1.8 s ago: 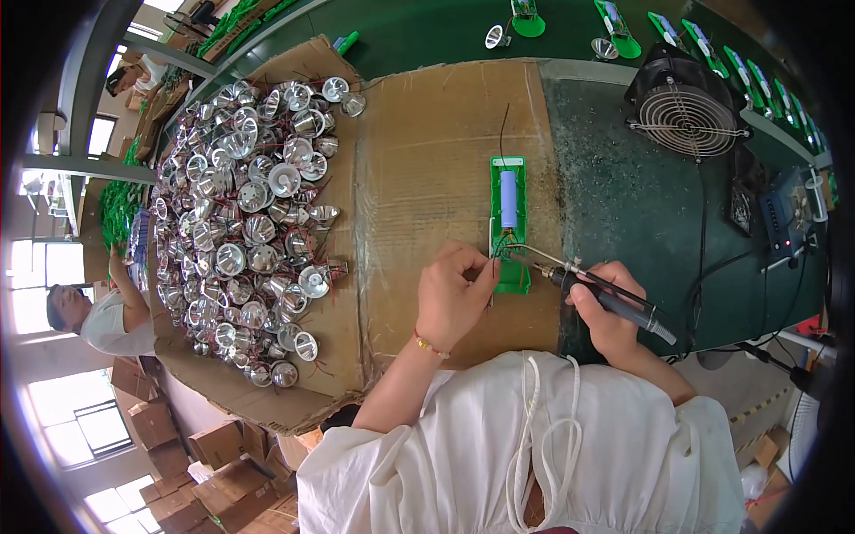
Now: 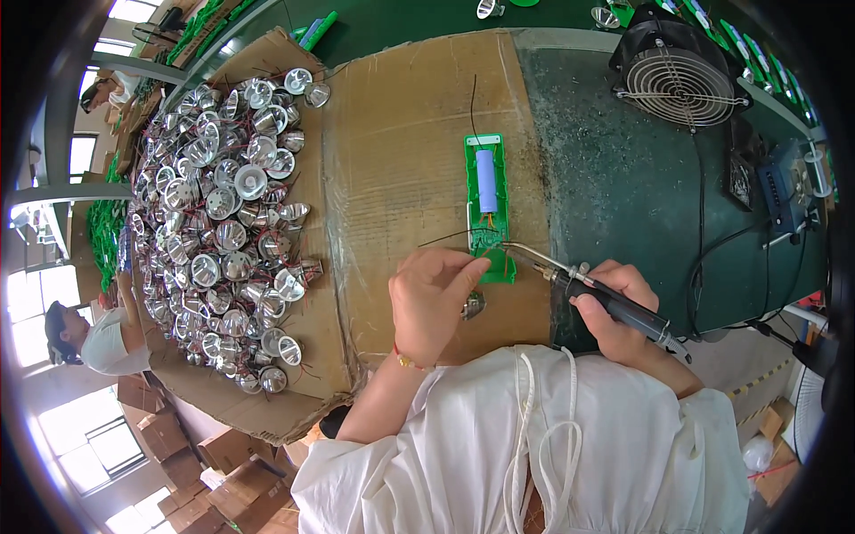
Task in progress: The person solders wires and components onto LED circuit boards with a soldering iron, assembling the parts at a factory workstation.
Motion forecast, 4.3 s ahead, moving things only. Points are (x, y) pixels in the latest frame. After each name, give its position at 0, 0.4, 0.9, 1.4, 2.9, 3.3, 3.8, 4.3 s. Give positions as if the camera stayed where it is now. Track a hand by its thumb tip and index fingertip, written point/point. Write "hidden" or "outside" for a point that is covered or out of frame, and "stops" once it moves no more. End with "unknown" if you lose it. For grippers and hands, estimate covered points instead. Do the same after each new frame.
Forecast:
soldering iron: (615, 306) (607, 301) (618, 298) (648, 275) (637, 251) (638, 247) (638, 263) (610, 305)
green housing with battery and circuit board: (318, 31) (318, 31) (318, 31) (318, 31) (470, 169) (487, 205) stops
silver LED reflector with wires: (472, 306) (471, 301) (471, 295) (471, 290) (443, 9) stops
silver LED reflector with wires: hidden hidden hidden hidden hidden hidden (381, 191) (334, 218)
left hand: (480, 263)/(469, 261) (480, 258)/(469, 261) (481, 257)/(470, 260) (463, 255)/(457, 263) (494, 168)/(450, 126) (268, 152)/(238, 158) (324, 184)/(324, 183) (308, 224)/(310, 218)
right hand: (579, 298)/(590, 282) (570, 294)/(583, 280) (588, 291)/(599, 282) (615, 260)/(626, 254) (616, 235)/(623, 233) (616, 230)/(620, 227) (611, 245)/(620, 236) (579, 294)/(590, 277)

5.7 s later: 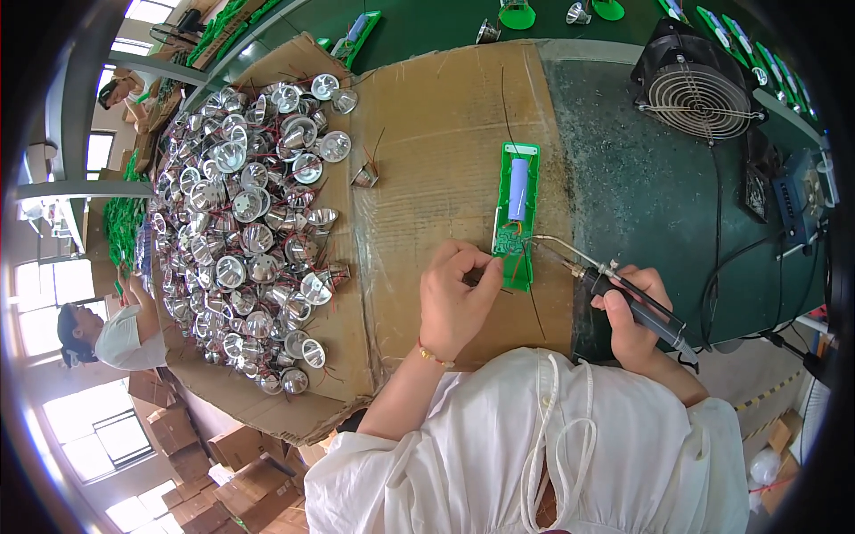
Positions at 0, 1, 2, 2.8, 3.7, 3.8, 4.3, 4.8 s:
soldering iron: (631, 303) (632, 300) (624, 296) (669, 259) (657, 263) (656, 259) (655, 278) (608, 273)
green housing with battery and circuit board: (516, 216) (516, 216) (516, 216) (526, 123) outside stops
green housing with battery and circuit board: (355, 37) (355, 37) (355, 37) (355, 37) (453, 87) (470, 157) (481, 189) (481, 189)
silver LED reflector with wires: hidden (460, 283) (480, 297) (504, 219) (473, 33) stops
silver LED reflector with wires: (365, 175) (365, 175) (365, 175) (365, 175) (365, 175) (365, 175) (386, 159) hidden
left hand: (494, 259)/(489, 261) (487, 264)/(480, 260) (492, 256)/(481, 260) (491, 177)/(488, 188) (451, 117)/(415, 110) (485, 197)/(442, 190) (366, 160)/(369, 161) (475, 233)/(470, 241)
right hand: (608, 292)/(616, 285) (599, 287)/(608, 280) (596, 281)/(606, 275) (645, 240)/(653, 238) (623, 244)/(634, 242) (629, 244)/(636, 244) (627, 257)/(636, 254) (569, 263)/(579, 251)

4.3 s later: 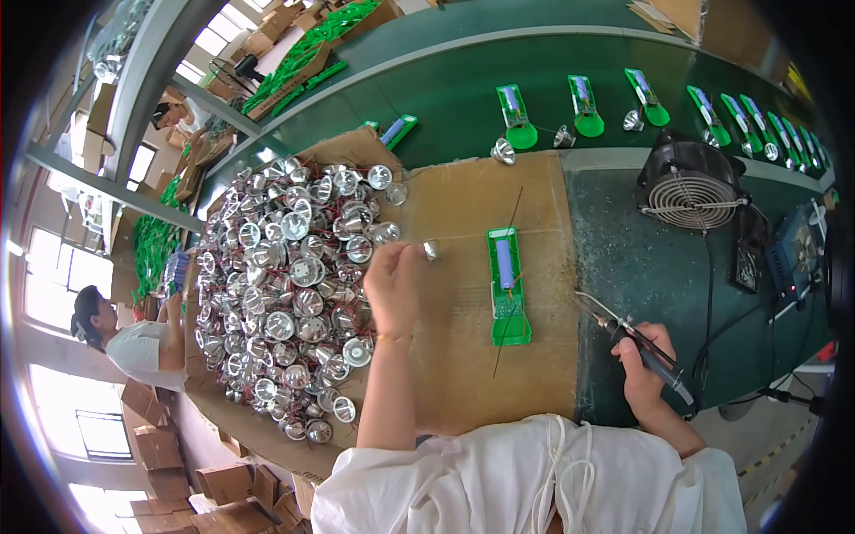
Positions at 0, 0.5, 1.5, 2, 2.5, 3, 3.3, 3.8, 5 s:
soldering iron: (648, 355) (606, 353) (650, 344) (627, 366) (598, 341) (621, 337) (648, 341) (644, 335) (654, 324)
green housing with battery and circuit board: (506, 286) (506, 286) (506, 286) (506, 286) (506, 286) (506, 286) (506, 286) (487, 132) (515, 111)
silver LED reflector with wires: (427, 250) hidden hidden (482, 360) (483, 358) (485, 356) (486, 355) (481, 187) (488, 139)
left hand: (411, 249)/(413, 250) (497, 319)/(492, 326) (500, 318)/(491, 321) (502, 339)/(494, 338) (500, 317)/(491, 322) (498, 316)/(491, 323) (494, 314)/(487, 320) (468, 158)/(462, 161) (409, 242)/(376, 225)
right hand: (623, 339)/(632, 335) (574, 346)/(583, 335) (627, 334)/(639, 320) (600, 354)/(611, 339) (564, 331)/(574, 327) (594, 325)/(602, 318) (625, 328)/(631, 323) (623, 325)/(630, 322) (635, 310)/(637, 308)

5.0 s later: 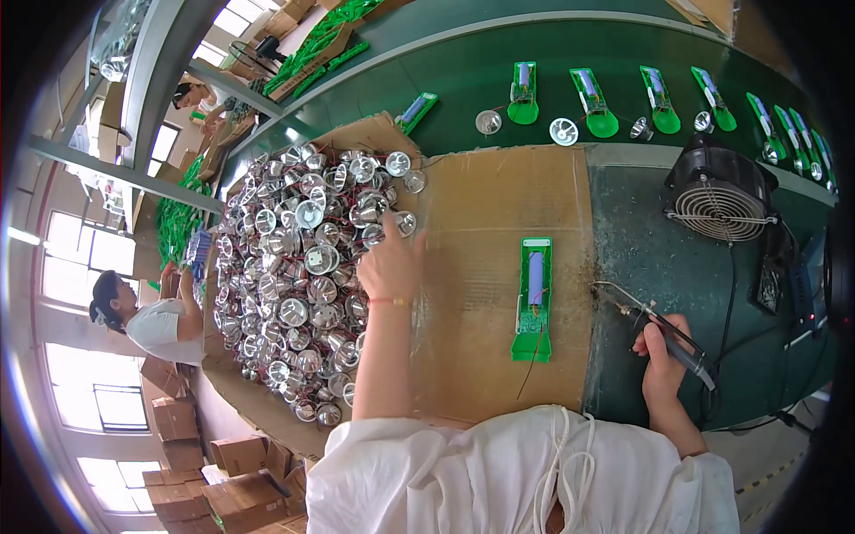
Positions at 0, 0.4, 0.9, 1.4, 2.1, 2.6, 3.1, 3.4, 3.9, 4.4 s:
soldering iron: (668, 340) (668, 347) (631, 385) (621, 370) (624, 373) (631, 376) (635, 378) (636, 383) (624, 383) (648, 372)
left hand: (428, 234)/(396, 215) (480, 293)/(478, 288) (511, 341)/(509, 337) (524, 343)/(515, 347) (524, 344)/(513, 348) (524, 346)/(512, 348) (523, 347)/(513, 349) (516, 344)/(517, 341) (533, 335)/(526, 338) (532, 333)/(525, 340)
right hand: (650, 324)/(653, 322) (650, 330)/(651, 328) (603, 374)/(612, 368) (590, 357)/(600, 355) (596, 358)/(604, 354) (601, 359)/(609, 354) (607, 362)/(614, 355) (608, 367)/(616, 361) (599, 368)/(609, 364) (639, 371)/(648, 353)

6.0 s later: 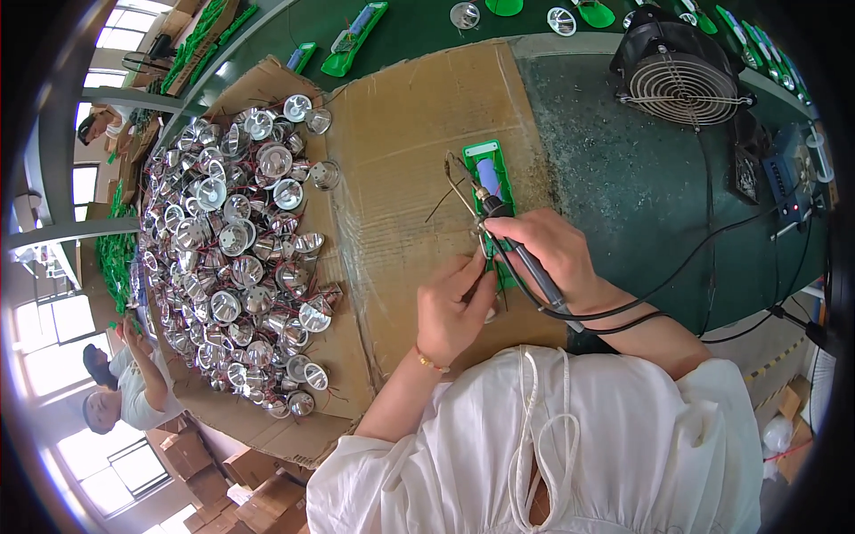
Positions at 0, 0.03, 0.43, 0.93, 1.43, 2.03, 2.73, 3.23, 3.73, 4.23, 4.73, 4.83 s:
soldering iron: (521, 250) (521, 250) (608, 255) (629, 280) (645, 286) (648, 281) (649, 282) (656, 263) (652, 255) (657, 261) stops
green housing with battery and circuit board: (492, 200) (490, 202) (502, 233) (501, 226) (501, 232) (474, 178) outside stops
green housing with battery and circuit board: (354, 37) (354, 37) (354, 37) (354, 37) (354, 37) (354, 37) (387, 25) (482, 223) stops
silver LED reflector with wires: (492, 310) (495, 311) (475, 333) hidden hidden hidden (450, 36) stops
bunch of silver LED reflectors: hidden hidden hidden hidden hidden hidden hidden hidden (251, 215) (353, 210) (351, 193) (357, 189)
left hand: (488, 269)/(487, 254) (488, 269)/(487, 254) (462, 267)/(460, 252) (495, 262)/(467, 255) (505, 289)/(454, 250) (472, 232)/(435, 208) (388, 56)/(369, 28) (318, 205)/(228, 198) (262, 209)/(229, 209) (375, 252)/(340, 228) (412, 219)/(401, 209) (407, 218)/(401, 219)
right hand: (513, 245)/(497, 220) (513, 244)/(496, 220) (567, 259)/(581, 213) (604, 286)/(616, 249) (619, 284)/(630, 255) (627, 273)/(634, 249) (625, 273)/(633, 250) (637, 252)/(638, 237) (639, 248)/(639, 228) (641, 251)/(640, 233) (640, 256)/(640, 236) (638, 261)/(641, 242)

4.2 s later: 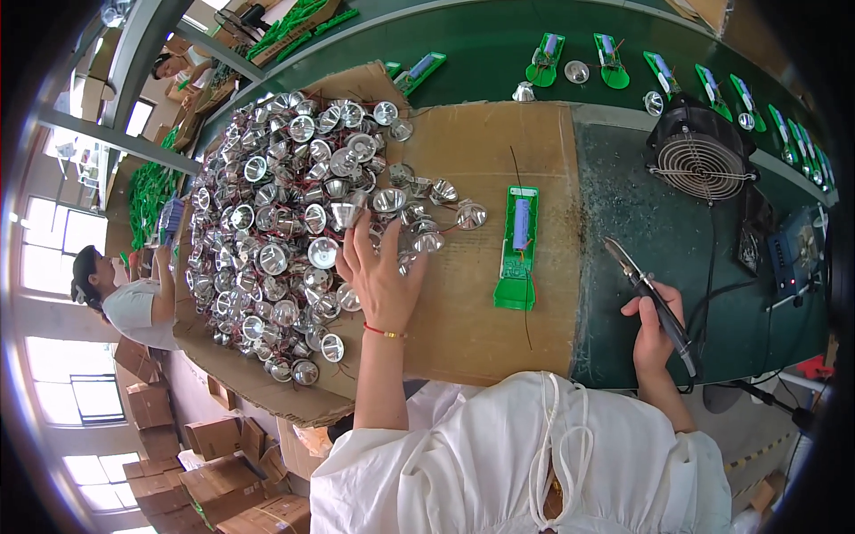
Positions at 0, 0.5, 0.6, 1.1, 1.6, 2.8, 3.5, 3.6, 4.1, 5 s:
soldering iron: (659, 307) (657, 310) (658, 310) (620, 339) (615, 336) (609, 325) (612, 324) (611, 324) (604, 316) (628, 316)
silver LED reflector with wires: hidden hidden hidden (477, 327) (473, 326) (492, 336) (494, 333) (494, 332) (496, 334) (502, 326)
bunch of silver LED reflectors: (412, 211) (414, 197) (421, 193) (420, 213) stops
left hand: (422, 251)/(400, 221) (461, 231)/(454, 220) (459, 227)/(454, 227) (488, 293)/(480, 284) (471, 301)/(472, 295) (509, 290)/(505, 296) (510, 288)/(505, 291) (509, 289)/(503, 289) stops
right hand: (646, 296)/(647, 283) (644, 300)/(647, 285) (642, 304)/(647, 289) (591, 336)/(604, 315) (587, 330)/(598, 308) (584, 317)/(592, 313) (590, 318)/(597, 312) (590, 318)/(598, 312) (579, 306)/(585, 303) (610, 302)/(613, 297)

